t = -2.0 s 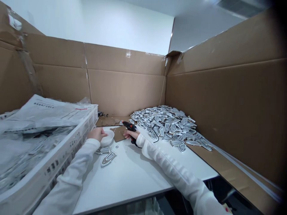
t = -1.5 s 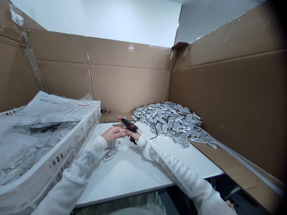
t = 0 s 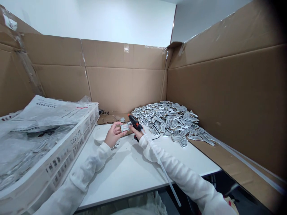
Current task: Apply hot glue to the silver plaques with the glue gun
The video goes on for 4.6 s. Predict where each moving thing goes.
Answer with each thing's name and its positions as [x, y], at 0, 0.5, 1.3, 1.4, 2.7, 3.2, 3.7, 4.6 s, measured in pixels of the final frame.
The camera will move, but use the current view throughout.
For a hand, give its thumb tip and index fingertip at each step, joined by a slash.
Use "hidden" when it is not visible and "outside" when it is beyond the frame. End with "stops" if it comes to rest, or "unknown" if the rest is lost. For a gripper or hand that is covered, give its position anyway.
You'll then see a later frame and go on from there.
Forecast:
black and orange hot glue gun: [135, 124] [134, 124] [129, 129] [129, 129] [130, 128] [130, 128] [130, 128] [138, 123]
silver plaque: [125, 127] [125, 129] [117, 125] stops
left hand: [127, 132]/[122, 125] [125, 129]/[120, 127] [121, 128]/[120, 126] [121, 128]/[120, 126] [123, 128]/[120, 125] [123, 128]/[120, 126] [122, 128]/[120, 126] [120, 127]/[117, 127]
right hand: [130, 125]/[131, 127] [129, 127]/[131, 127] [125, 130]/[126, 132] [125, 130]/[126, 131] [126, 129]/[127, 131] [126, 129]/[127, 132] [127, 129]/[127, 132] [134, 122]/[133, 129]

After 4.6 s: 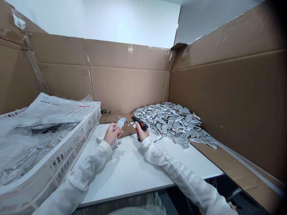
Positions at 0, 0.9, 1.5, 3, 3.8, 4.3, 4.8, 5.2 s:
black and orange hot glue gun: [140, 124] [131, 129] [131, 130] [131, 129] [135, 125] [145, 117] [148, 115] [135, 121]
silver plaque: [120, 124] [120, 131] [120, 131] [120, 131] [121, 128] [135, 125] hidden hidden
silver plaque: [113, 146] [113, 146] [113, 146] [113, 146] [113, 146] [113, 146] [115, 145] [122, 126]
left hand: [122, 126]/[119, 126] [121, 126]/[119, 126] [121, 126]/[119, 126] [121, 127]/[120, 126] [121, 128]/[119, 126] [113, 140]/[112, 141] [115, 146]/[116, 143] [118, 129]/[117, 123]
right hand: [136, 122]/[135, 130] [128, 130]/[130, 135] [128, 130]/[130, 136] [128, 129]/[132, 136] [128, 130]/[130, 131] [140, 120]/[142, 118] [137, 117]/[138, 118] [126, 125]/[130, 125]

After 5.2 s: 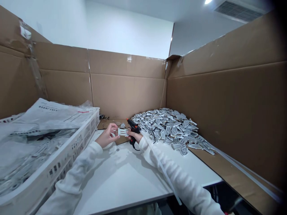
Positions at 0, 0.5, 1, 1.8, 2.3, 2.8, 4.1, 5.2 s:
black and orange hot glue gun: [134, 127] [135, 128] [134, 130] [133, 130] [132, 131] stops
silver plaque: [123, 132] [124, 136] [124, 139] [124, 140] [124, 140] [124, 144] [125, 142] [117, 130]
left hand: [118, 135]/[116, 128] [107, 140]/[107, 142] [109, 145]/[107, 145] [112, 138]/[112, 138] [121, 133]/[121, 134] [126, 139]/[127, 139] [126, 137]/[125, 132] [119, 130]/[117, 134]
right hand: [126, 131]/[130, 131] [127, 132]/[131, 133] [126, 134]/[131, 134] [126, 135]/[130, 135] [126, 135]/[129, 134] [124, 137]/[128, 136] [125, 135]/[128, 135] [127, 131]/[129, 134]

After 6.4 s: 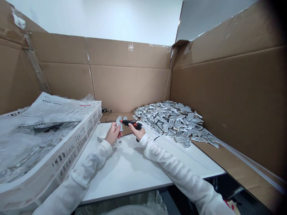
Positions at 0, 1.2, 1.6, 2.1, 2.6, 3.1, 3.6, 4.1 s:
black and orange hot glue gun: [131, 124] [138, 120] [131, 126] stops
right hand: [129, 124]/[130, 128] [135, 118]/[134, 125] [128, 125]/[128, 127] stops

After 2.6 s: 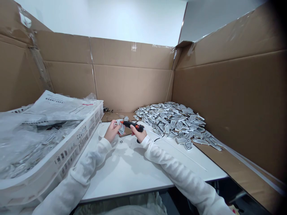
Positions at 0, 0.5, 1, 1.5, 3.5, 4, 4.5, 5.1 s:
black and orange hot glue gun: [133, 125] [133, 126] [133, 125] [133, 125] hidden [138, 126] stops
plastic-wrapped stack of silver plaques: hidden hidden hidden hidden hidden hidden [26, 156] [64, 120]

